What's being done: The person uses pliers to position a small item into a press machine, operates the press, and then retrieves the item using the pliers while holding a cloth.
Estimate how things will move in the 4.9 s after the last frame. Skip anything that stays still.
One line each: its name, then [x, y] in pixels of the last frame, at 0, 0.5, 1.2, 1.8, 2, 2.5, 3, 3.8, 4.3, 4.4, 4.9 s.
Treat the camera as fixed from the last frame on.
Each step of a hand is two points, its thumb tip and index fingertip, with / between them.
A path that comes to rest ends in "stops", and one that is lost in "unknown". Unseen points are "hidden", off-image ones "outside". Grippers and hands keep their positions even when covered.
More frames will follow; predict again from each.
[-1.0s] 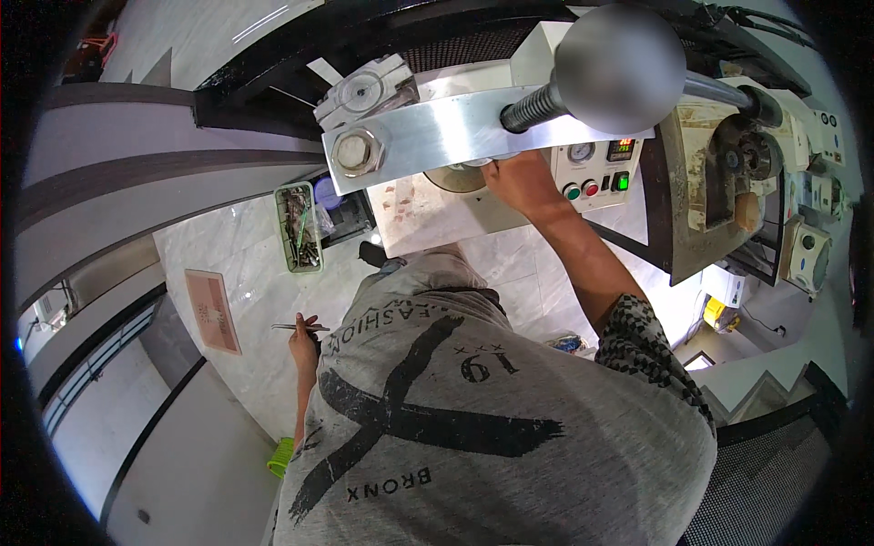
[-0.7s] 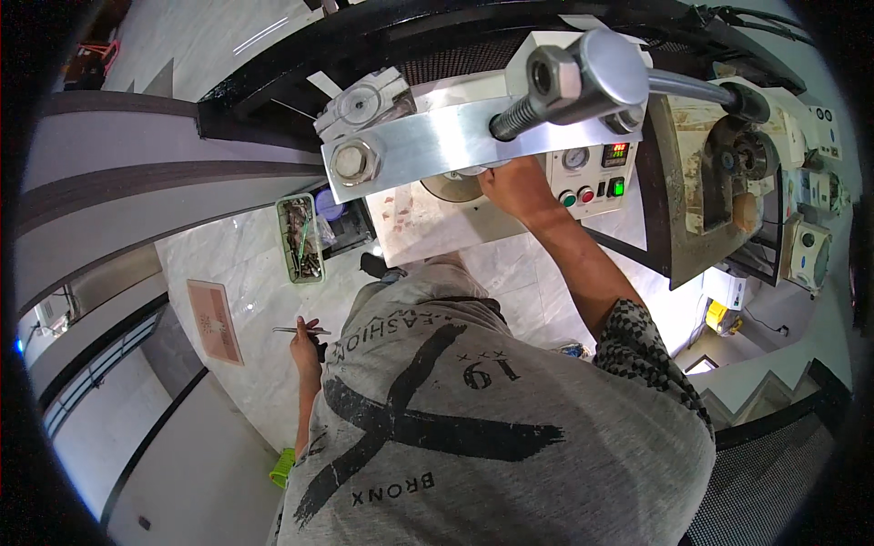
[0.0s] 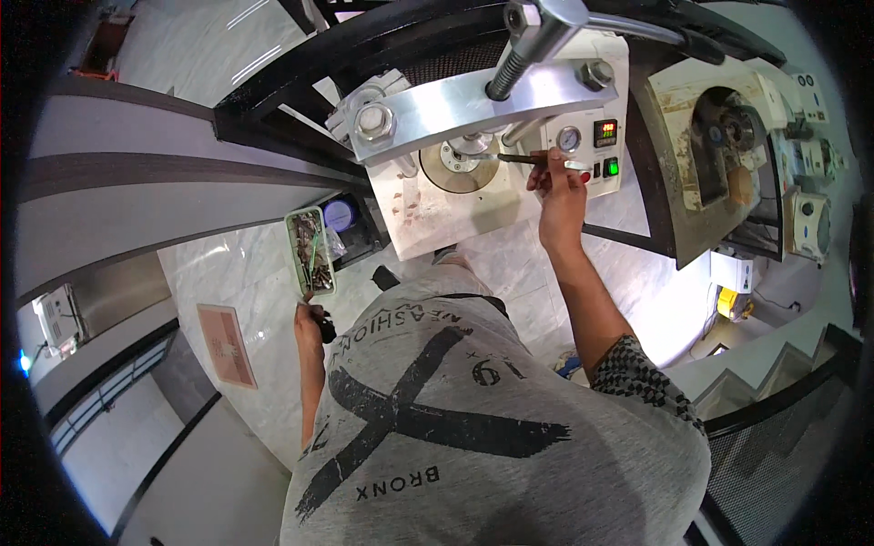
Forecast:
metal tweezers: [307, 296] [322, 278] [364, 230] [426, 227] [442, 222] [418, 238] [420, 237] [428, 240] [418, 248] [419, 249] [439, 227]
dark-handled metal spatula knife: [530, 160] [390, 220] [355, 230] [365, 262] [368, 255] [385, 253] [387, 254] [377, 251] [378, 254] [377, 254] [387, 235]
left hand: [303, 303]/[315, 297] [373, 272]/[384, 256] [357, 256]/[377, 269] [361, 256]/[372, 277] [363, 264]/[365, 283] [376, 265]/[376, 286] [376, 268]/[376, 290] [374, 267]/[373, 257] [371, 269]/[376, 248] [370, 267]/[376, 246] [365, 252]/[378, 235]
right hand: [549, 155]/[531, 158] [446, 246]/[425, 239] [392, 261]/[374, 236] [443, 205]/[432, 205] [458, 224]/[447, 228] [430, 251]/[421, 260] [428, 247]/[423, 256] [437, 238]/[426, 257] [425, 245]/[406, 270] [425, 248]/[407, 274] [448, 247]/[437, 251]

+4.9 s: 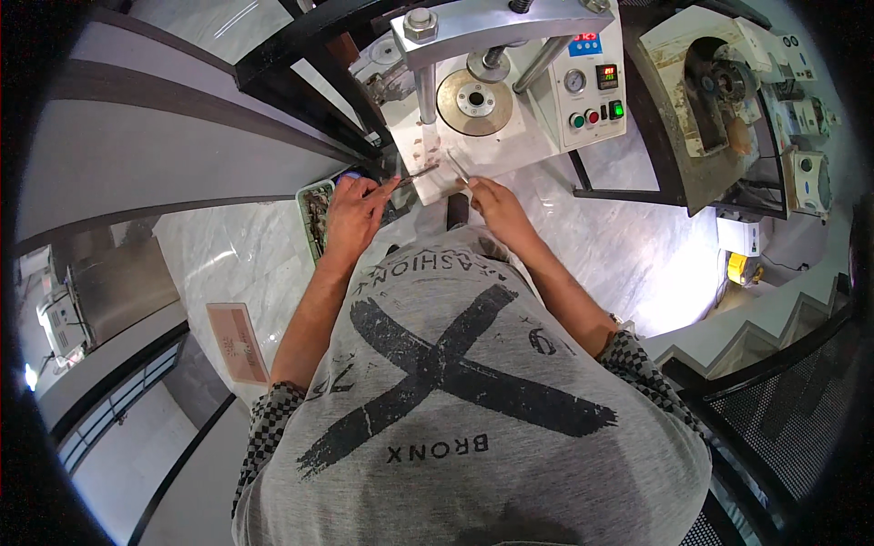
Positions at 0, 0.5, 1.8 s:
metal tweezers: [459, 169] [449, 160] [374, 223]
dark-handled metal spatula knife: [407, 180] [412, 180] [392, 171]
left hand: [385, 200]/[398, 180] [384, 204]/[401, 181] [354, 190]/[383, 178]
right hand: [469, 186]/[457, 194] [467, 174]/[470, 167] [401, 203]/[386, 182]

